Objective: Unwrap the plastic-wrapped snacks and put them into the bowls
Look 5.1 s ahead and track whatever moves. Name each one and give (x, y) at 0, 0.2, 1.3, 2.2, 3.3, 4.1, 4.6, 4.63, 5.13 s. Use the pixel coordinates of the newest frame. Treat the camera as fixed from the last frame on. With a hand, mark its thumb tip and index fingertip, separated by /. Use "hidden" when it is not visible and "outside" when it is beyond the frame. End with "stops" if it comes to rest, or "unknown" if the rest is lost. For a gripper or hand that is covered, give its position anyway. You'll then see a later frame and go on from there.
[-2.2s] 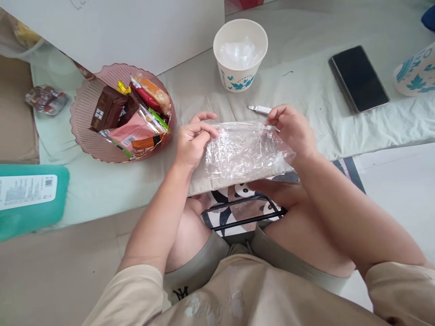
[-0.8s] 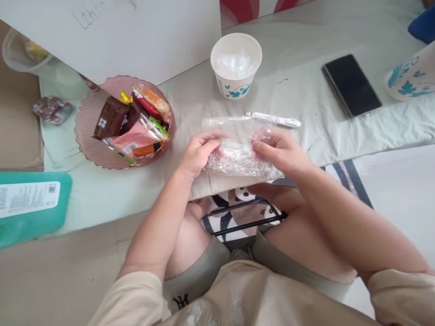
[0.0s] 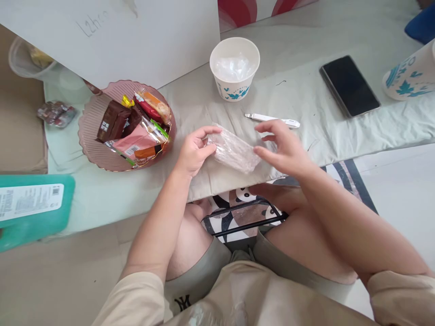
clear plastic wrap sheet: (235, 149) (241, 167) (228, 146) (216, 128) hidden hidden hidden hidden hidden
pink glass bowl of snacks: (126, 126) (126, 126) (126, 126) (126, 126) (126, 126) (126, 126) (126, 126) (126, 126) (138, 127)
left hand: (221, 149)/(221, 133) (228, 157)/(228, 127) (220, 139)/(219, 148) (210, 128)/(202, 136) (230, 82)/(236, 81) (133, 114)/(132, 106) (90, 153)/(77, 151) (99, 154)/(90, 152) (121, 164)/(122, 156)
right hand: (252, 153)/(252, 133) (243, 163)/(246, 154) (234, 136)/(235, 142) (233, 110)/(237, 98) (264, 89)/(267, 82) (244, 103)/(246, 91) (207, 120)/(208, 106) (210, 118)/(209, 103) (237, 96)/(236, 93)

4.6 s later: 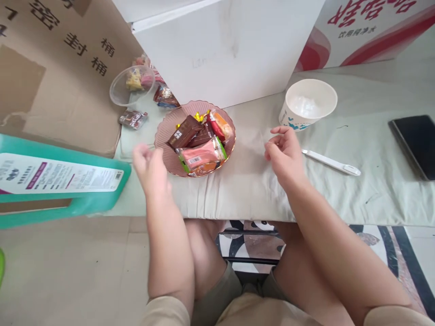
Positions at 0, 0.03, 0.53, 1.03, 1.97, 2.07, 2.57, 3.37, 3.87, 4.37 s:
white paper cup with blue leaf print: (309, 104) (309, 104) (305, 104) (392, 108) outside outside outside outside hidden hidden
pink glass bowl of snacks: (195, 139) (195, 139) (208, 139) (273, 136) (422, 93) outside outside outside outside outside
left hand: (163, 152)/(155, 148) (169, 153)/(162, 151) (185, 167)/(185, 160) (255, 153)/(252, 145) (381, 99)/(390, 95) (402, 95)/(417, 92) outside (398, 53)/(382, 63) (295, 101)/(305, 105) (178, 140)/(184, 135)
right hand: (269, 146)/(273, 134) (271, 145)/(275, 131) (300, 129)/(298, 125) (385, 127)/(377, 128) outside outside outside outside (360, 119)/(350, 124) (203, 136)/(198, 139)

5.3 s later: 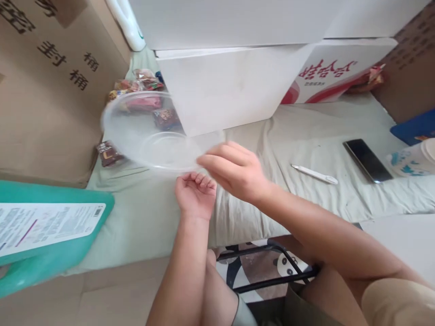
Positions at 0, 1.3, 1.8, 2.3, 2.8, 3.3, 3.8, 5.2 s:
clear plastic bowl: (163, 132) hidden hidden hidden (279, 145) (279, 145) (257, 140) (242, 143)
white paper cup with blue leaf print: hidden outside outside outside (324, 137) (321, 142) (292, 129) (295, 144)
left hand: (194, 172)/(192, 180) outside (431, 154)/(425, 158) outside/(415, 158) (335, 155)/(338, 153) (255, 159)/(244, 151) (248, 161)/(232, 147) unknown
right hand: (213, 162)/(195, 168) (412, 170)/(405, 172) (422, 170)/(409, 173) (420, 172)/(415, 176) (361, 168)/(362, 169) (326, 163)/(342, 142) (299, 154)/(296, 144) (165, 167)/(145, 162)

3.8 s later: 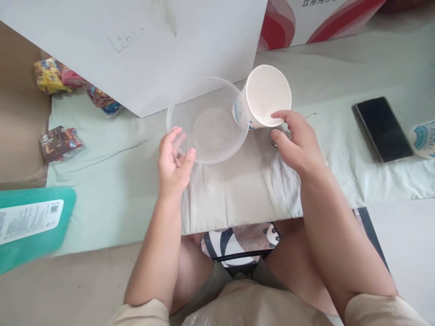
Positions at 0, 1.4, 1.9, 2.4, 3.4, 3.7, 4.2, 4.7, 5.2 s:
clear plastic bowl: (207, 120) (189, 126) stops
white paper cup with blue leaf print: (264, 97) (263, 119) stops
brown snack packets: (61, 144) (61, 144) (60, 150) (69, 100) (130, 226) (235, 174) (218, 167) (238, 192) (232, 192)
clear plastic wrap sheet: hidden hidden hidden hidden (90, 251) (232, 179) (222, 174) (242, 203) (236, 207)
plastic-wrapped blue snack packets: (103, 101) (103, 101) (103, 101) (110, 95) (146, 255) (252, 205) (266, 188) (259, 157) (259, 157)
right hand: (272, 134)/(270, 119) (53, 178)/(31, 172) (36, 162)/(40, 141) (69, 123)/(57, 103) (135, 260)/(77, 259) (245, 197)/(231, 174) (268, 183)/(258, 174) (270, 210)/(272, 187) (263, 232)/(251, 205)

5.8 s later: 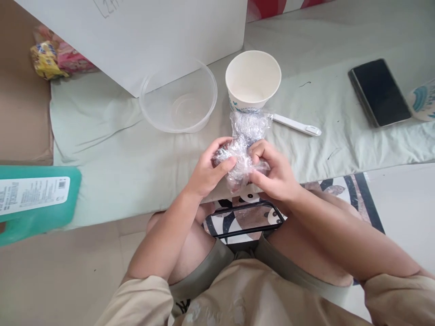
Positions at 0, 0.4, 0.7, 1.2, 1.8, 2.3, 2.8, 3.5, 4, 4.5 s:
brown snack packets: (237, 161) (233, 151) (225, 150) (217, 149) (222, 151) (176, 149) (228, 165) (226, 174) (228, 177) (227, 178)
clear plastic wrap sheet: (237, 164) (234, 152) (226, 151) (219, 149) (224, 151) (177, 149) (230, 167) (238, 176) (218, 172) (205, 168)
white utility knife: (296, 125) (296, 125) (290, 122) (250, 164) (243, 166) (245, 182) (262, 160) (263, 169) stops
left hand: (235, 158)/(233, 140) (249, 172)/(226, 134) (235, 159)/(213, 133) (230, 154)/(210, 136) (230, 157)/(213, 137) (162, 151)/(165, 141) (229, 163)/(213, 163) (207, 161)/(207, 162) (180, 159)/(169, 146) (174, 147)/(179, 151)
right hand: (244, 171)/(256, 169) (249, 159)/(260, 162) (290, 125)/(297, 112) (253, 175)/(249, 181) (242, 176)/(247, 185) (246, 183)/(257, 195) (268, 160)/(258, 151) (270, 173)/(264, 177) (275, 161)/(268, 158) (250, 170)/(246, 174)

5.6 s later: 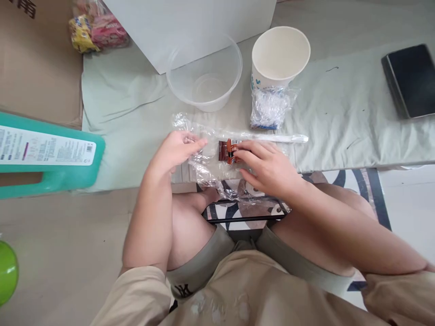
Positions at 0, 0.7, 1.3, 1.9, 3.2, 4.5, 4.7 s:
brown snack packets: (230, 151) (260, 146) (190, 77) (209, 89) stops
clear plastic wrap sheet: (219, 167) (225, 166) (231, 165) (229, 165) (240, 159) (232, 160) (232, 160)
right hand: (243, 166)/(233, 158) (256, 158)/(249, 144) (203, 86)/(194, 71) (280, 180)/(268, 175) (287, 164)/(281, 167) (284, 150)/(285, 149) (282, 151)/(289, 139)

